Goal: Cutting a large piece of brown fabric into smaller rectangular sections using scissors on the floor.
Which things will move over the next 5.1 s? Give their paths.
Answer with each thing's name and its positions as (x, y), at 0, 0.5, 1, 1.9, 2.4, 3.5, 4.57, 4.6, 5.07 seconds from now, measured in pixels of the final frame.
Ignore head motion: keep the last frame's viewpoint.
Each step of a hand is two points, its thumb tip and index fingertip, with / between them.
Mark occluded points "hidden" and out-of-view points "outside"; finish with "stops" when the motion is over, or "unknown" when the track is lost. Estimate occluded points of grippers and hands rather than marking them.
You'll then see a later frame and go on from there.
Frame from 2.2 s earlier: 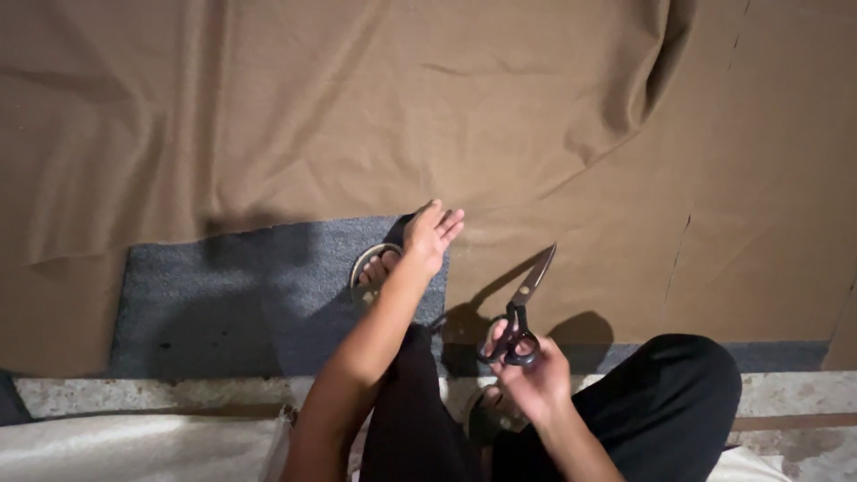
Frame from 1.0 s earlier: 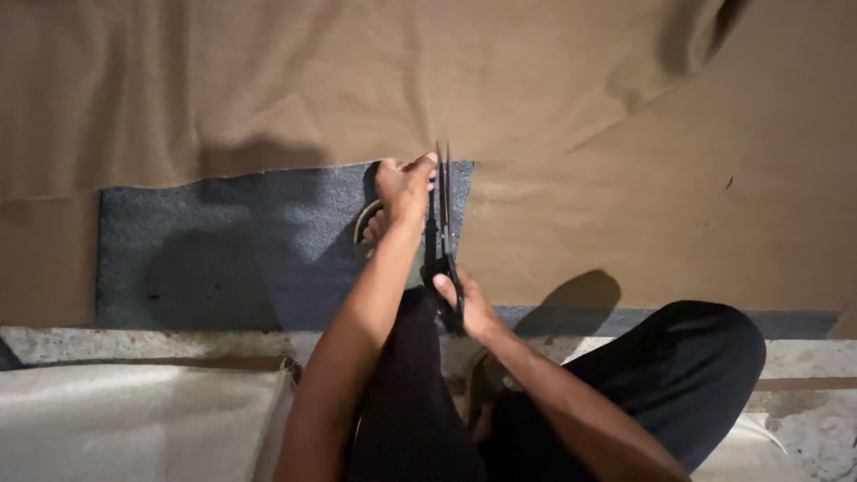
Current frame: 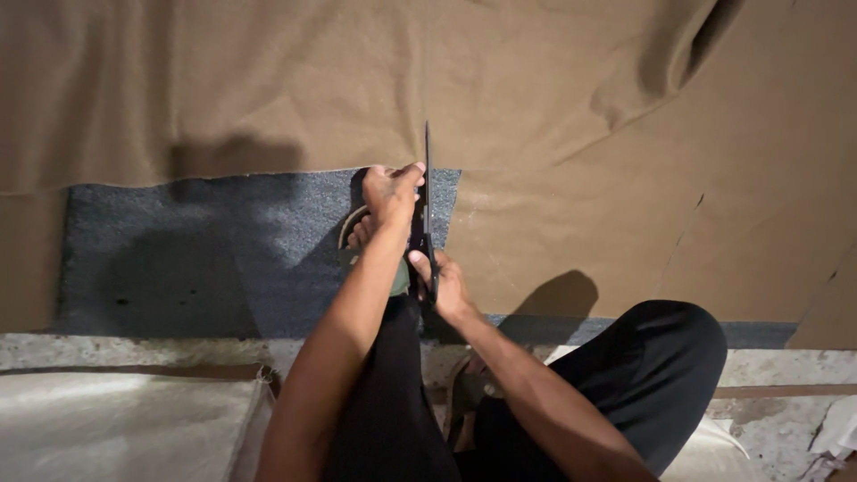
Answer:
black-handled scissors: (427, 228) (426, 193) (433, 182) (424, 123) (421, 58) outside outside outside (628, 121)
brown fabric piece: (228, 87) outside stops
left hand: (421, 163)/(413, 169) (371, 163)/(361, 167) (263, 86)/(203, 31) (367, 146)/(332, 69) (360, 137)/(331, 67) (360, 132)/(332, 65) (359, 137)/(334, 71) (360, 138)/(334, 72) (379, 146)/(363, 96)
right hand: (414, 255)/(415, 269) (414, 227)/(416, 241) (421, 216)/(423, 232) (417, 164)/(420, 187) (419, 107)/(422, 140) outside/(430, 39) outside outside (601, 143)/(585, 158)

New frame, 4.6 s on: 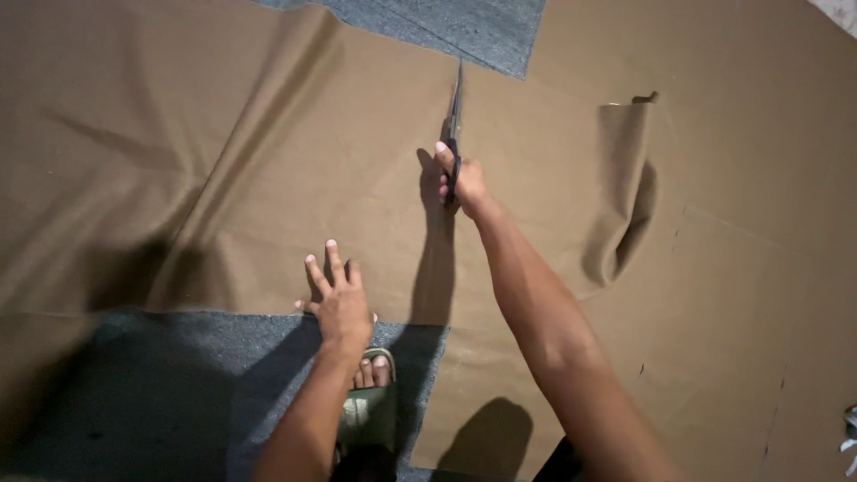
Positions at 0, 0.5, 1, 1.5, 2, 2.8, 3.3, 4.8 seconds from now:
black-handled scissors: (454, 137) (598, 308) (606, 371) (596, 389) stops
brown fabric piece: (549, 194) (549, 194) (537, 223) (578, 202) (473, 144) (251, 209) (263, 210) (339, 205)
brown fabric piece: (234, 161) (234, 161) (234, 161) (234, 161) (234, 161) (257, 186) (271, 202) (342, 188)
left hand: (370, 312)/(354, 258) (386, 317)/(376, 276) (456, 334)/(454, 326) (480, 269)/(497, 235) unknown
right hand: (443, 145)/(447, 173) (575, 314)/(561, 324) (552, 355)/(558, 359) (687, 239)/(654, 227) (663, 251)/(652, 223) (408, 297)/(438, 282) (425, 332)/(430, 310) (558, 285)/(567, 271)

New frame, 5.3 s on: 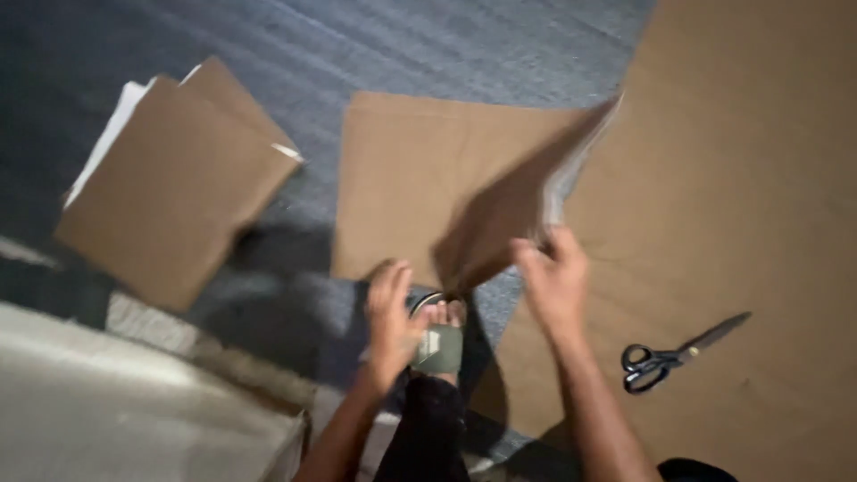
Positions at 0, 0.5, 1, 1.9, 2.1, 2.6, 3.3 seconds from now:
black-handled scissors: (678, 356) (678, 356) (671, 358) (686, 363) (682, 374) (742, 376) (743, 379)
brown fabric piece: (462, 187) (406, 190) (148, 147) hidden hidden hidden (225, 194)
brown fabric piece: (462, 187) (406, 190) (142, 152) hidden hidden hidden hidden
brown fabric piece with white backing: (683, 241) (683, 241) (683, 241) (742, 285) (748, 287) (522, 198) (509, 91)
left hand: (425, 303)/(401, 269) (390, 258)/(386, 259) (86, 185)/(90, 172) (524, 360)/(496, 353) (530, 365)/(510, 363) (278, 245)/(288, 233) (436, 196)/(445, 177)
right hand: (528, 247)/(538, 249) (457, 339)/(466, 301) (687, 332)/(701, 333) (632, 368)/(652, 376) (634, 377)/(639, 380) (694, 389)/(707, 395) (696, 340)/(721, 343)

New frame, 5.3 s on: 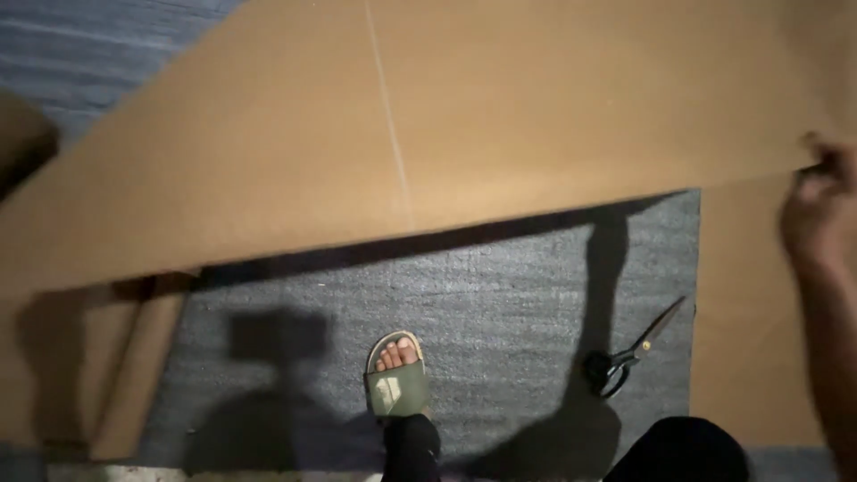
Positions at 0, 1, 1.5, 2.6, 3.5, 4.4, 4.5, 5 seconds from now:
black-handled scissors: (635, 352) (608, 320) (570, 305) (381, 286) (379, 283) (378, 252) (379, 249) (365, 225)
brown fabric piece with white backing: (228, 161) (260, 158) (260, 158) (246, 192) (242, 192) (237, 189) (237, 190) (228, 181)
brown fabric piece: (603, 94) (528, 122) stops
left hand: (61, 319)/(62, 310) (345, 213)/(334, 187) (417, 279)/(411, 262) (392, 237)/(390, 245) (389, 238)/(389, 248) (379, 246)/(380, 258) stops
right hand: (795, 179)/(782, 161) (571, 348)/(604, 340) (551, 326)/(546, 329) (389, 319)/(391, 326) (385, 312)/(391, 320) (392, 286)/(395, 298) (393, 283)/(397, 297) (385, 261)/(393, 281)

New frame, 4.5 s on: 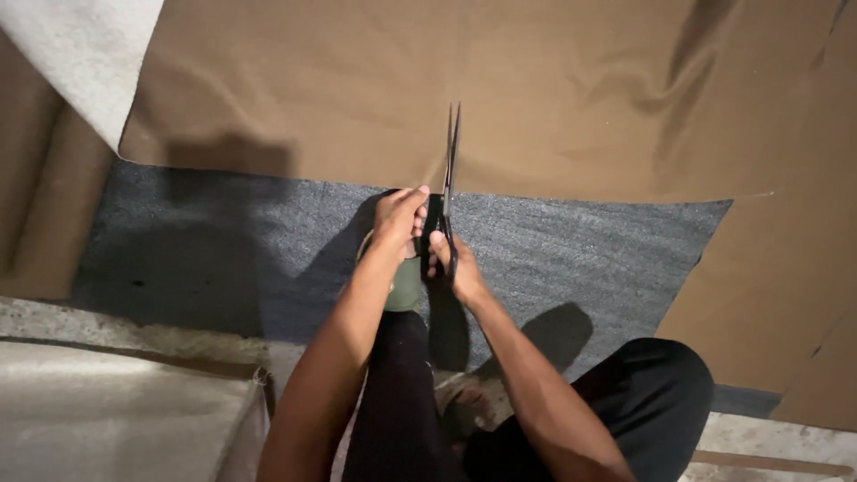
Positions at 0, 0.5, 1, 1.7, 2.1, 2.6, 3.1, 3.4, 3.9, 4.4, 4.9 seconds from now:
black-handled scissors: (449, 195) (450, 167) (457, 123) (461, 57) (471, 11) outside outside (477, 40) (513, 323) stops
brown fabric piece with white backing: (288, 87) (278, 72) (274, 49) (273, 17) outside outside outside outside (272, 15) outside (667, 36)
left hand: (424, 189)/(424, 202) (422, 190)/(421, 205) (421, 190)/(424, 203) (425, 188)/(430, 193) (425, 191)/(429, 200) (426, 192)/(430, 201) (427, 197)/(433, 207) (425, 196)/(430, 203) (433, 198)/(437, 204) (258, 114)/(278, 107) (462, 187)/(445, 177)
right hand: (435, 234)/(431, 249) (435, 208)/(436, 232) (443, 154)/(443, 183) (448, 78)/(446, 115) (455, 30)/(452, 72) outside/(462, 35) outside/(466, 3) (471, 64)/(468, 96) (492, 271)/(498, 271) (504, 12)/outside (835, 170)/outside

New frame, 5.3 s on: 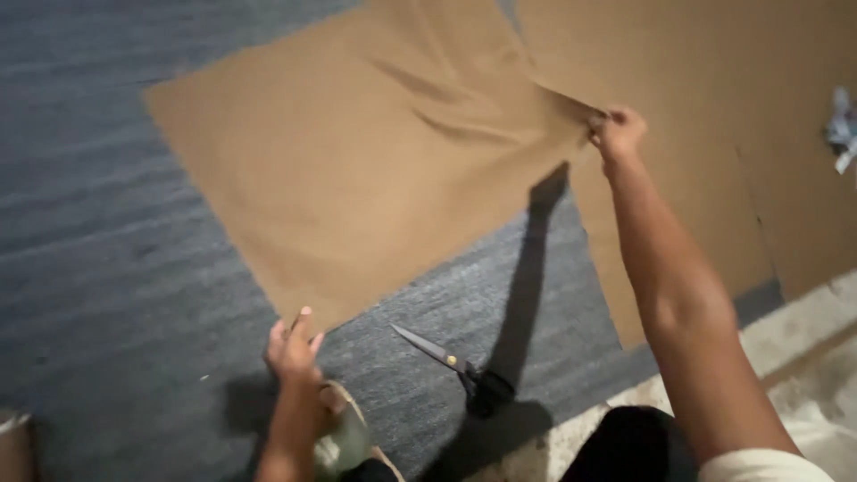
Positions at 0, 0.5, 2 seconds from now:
brown fabric piece with white backing: (368, 154) (400, 148) (343, 270)
left hand: (305, 316)/(288, 315) (337, 312)/(322, 317) (205, 356)/(167, 345)
right hand: (602, 118)/(608, 109) (631, 141)/(638, 132) (449, 329)/(460, 343)

